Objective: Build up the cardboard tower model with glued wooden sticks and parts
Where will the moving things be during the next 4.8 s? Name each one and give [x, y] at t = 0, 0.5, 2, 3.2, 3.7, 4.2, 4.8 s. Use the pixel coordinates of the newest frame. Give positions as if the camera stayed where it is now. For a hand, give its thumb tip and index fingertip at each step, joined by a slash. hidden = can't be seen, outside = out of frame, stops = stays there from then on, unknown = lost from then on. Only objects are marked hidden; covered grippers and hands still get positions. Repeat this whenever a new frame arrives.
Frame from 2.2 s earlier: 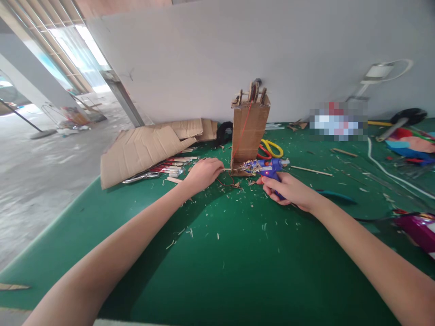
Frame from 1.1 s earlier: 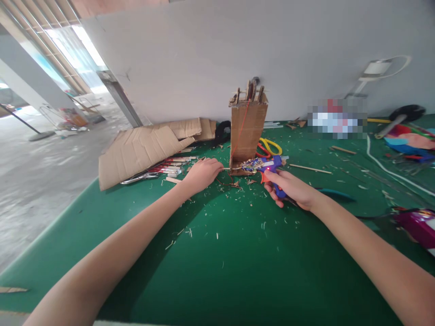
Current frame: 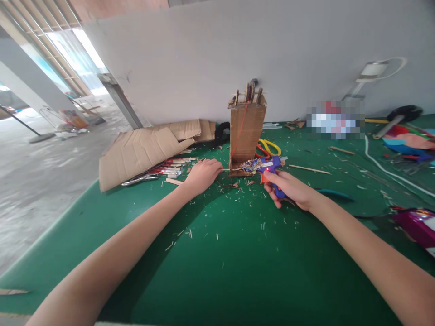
blue hot glue gun: [270, 168] [270, 168] [282, 165] [274, 167] [321, 142] [318, 158] [330, 165]
right hand: [262, 172]/[269, 185] [261, 172]/[268, 186] [271, 171]/[277, 179] [265, 172]/[271, 180] [318, 153]/[328, 146] [312, 160]/[316, 148] [264, 173]/[258, 171]

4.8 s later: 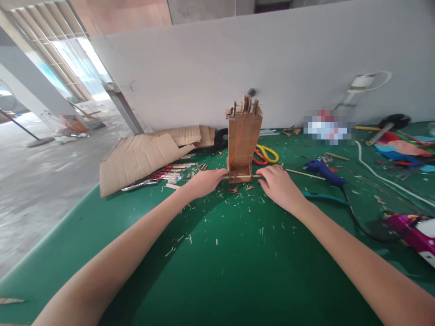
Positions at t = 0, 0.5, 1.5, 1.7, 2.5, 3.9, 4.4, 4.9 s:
left hand: [222, 178]/[227, 175] [222, 178]/[226, 174] [232, 182]/[230, 169] [235, 182]/[234, 171] [235, 180]/[232, 168] [201, 154]/[197, 159] [203, 161]/[201, 162] [201, 160]/[201, 160]
right hand: [262, 179]/[256, 177] [260, 177]/[254, 178] [260, 176]/[257, 178] [260, 176]/[257, 179] [262, 177]/[257, 179] [253, 182]/[253, 170] [252, 185]/[251, 172] [252, 185]/[250, 172]

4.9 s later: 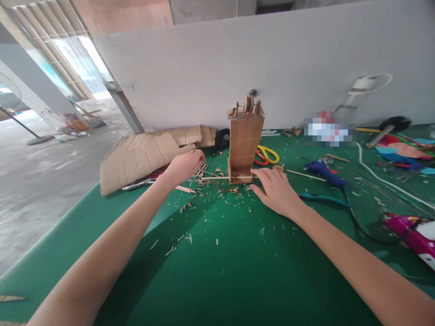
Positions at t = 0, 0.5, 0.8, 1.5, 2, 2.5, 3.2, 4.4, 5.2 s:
cardboard tower model: [245, 141] [243, 141] [242, 141] [242, 137] [242, 141] [242, 141] [241, 141] [227, 141] [227, 141]
thin wooden stick: [227, 177] [227, 181] [231, 188] [229, 188] [229, 188] [229, 188] [229, 188] [247, 189] [246, 190]
left hand: [202, 159]/[201, 160] [210, 164]/[198, 169] [202, 161]/[204, 156] [184, 127]/[187, 137] [178, 129]/[180, 138] [176, 151]/[174, 151] [193, 162]/[195, 161] [198, 167]/[201, 167] [205, 158]/[206, 146]
right hand: [253, 186]/[251, 172] [254, 184]/[251, 170] [255, 183]/[255, 167] [230, 171]/[231, 169] outside unknown

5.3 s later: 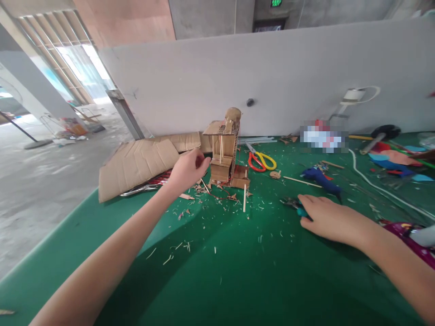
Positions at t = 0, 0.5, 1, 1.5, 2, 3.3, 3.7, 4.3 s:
teal-handled cutting pliers: [299, 208] [300, 212] [279, 199] [265, 205] [264, 202] [258, 196] [279, 203] [305, 211]
left hand: [211, 162]/[207, 163] [250, 206]/[247, 211] [235, 213]/[237, 209] [239, 204]/[237, 210] [240, 205]/[235, 211] [238, 205]/[233, 214] [237, 204]/[233, 213] [240, 205]/[236, 212]
right hand: [303, 215]/[298, 200] [308, 219]/[292, 201] [276, 198]/[272, 202] [261, 208]/[270, 209] [256, 202]/[268, 205] [256, 212]/[264, 205] unknown

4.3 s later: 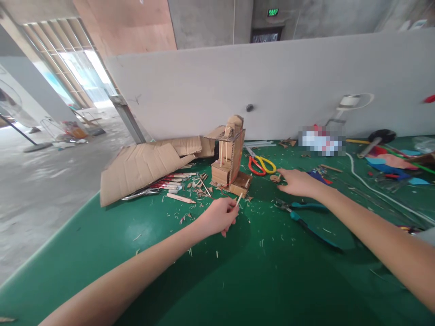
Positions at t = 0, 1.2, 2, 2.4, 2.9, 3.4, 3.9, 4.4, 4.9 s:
thin wooden stick: [239, 200] [234, 209] [236, 210] [239, 208] [240, 206] [238, 209] [238, 208] stops
small cardboard disc: [275, 178] [246, 198] [234, 219] [238, 218] [239, 217] [237, 220] [237, 218] [238, 212] [238, 212]
left hand: [241, 208]/[237, 215] [241, 200]/[243, 199] [226, 219]/[230, 219] [230, 218]/[233, 217] [235, 219]/[237, 217] [229, 221]/[234, 221] [232, 219]/[234, 219] [235, 215]/[238, 215] [235, 214]/[239, 213]
right hand: [278, 184]/[277, 172] [255, 210]/[250, 198] [239, 210]/[234, 207] [242, 208]/[235, 204] stops

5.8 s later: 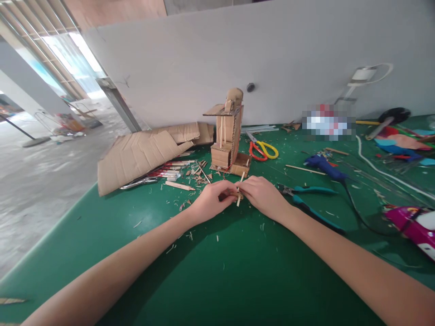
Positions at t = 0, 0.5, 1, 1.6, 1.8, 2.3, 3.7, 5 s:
thin wooden stick: [241, 189] [240, 188] [242, 186] [243, 184] [243, 182] [242, 182] [245, 190] [255, 186]
small cardboard disc: [239, 195] [239, 194] [240, 191] [242, 193] [241, 192] [241, 191] [247, 177] [252, 174]
left hand: [233, 198]/[237, 195] [233, 195]/[235, 192] [233, 195]/[232, 194] [238, 196]/[235, 204] [238, 196]/[235, 205] [238, 195]/[236, 201] [239, 203]/[237, 210] [220, 152]/[210, 127]
right hand: [240, 190]/[235, 189] [239, 190]/[236, 190] [247, 184]/[237, 178] [245, 190]/[242, 194] [246, 191]/[244, 194] [247, 188]/[245, 191] [251, 177]/[250, 178] [321, 216]/[304, 188]

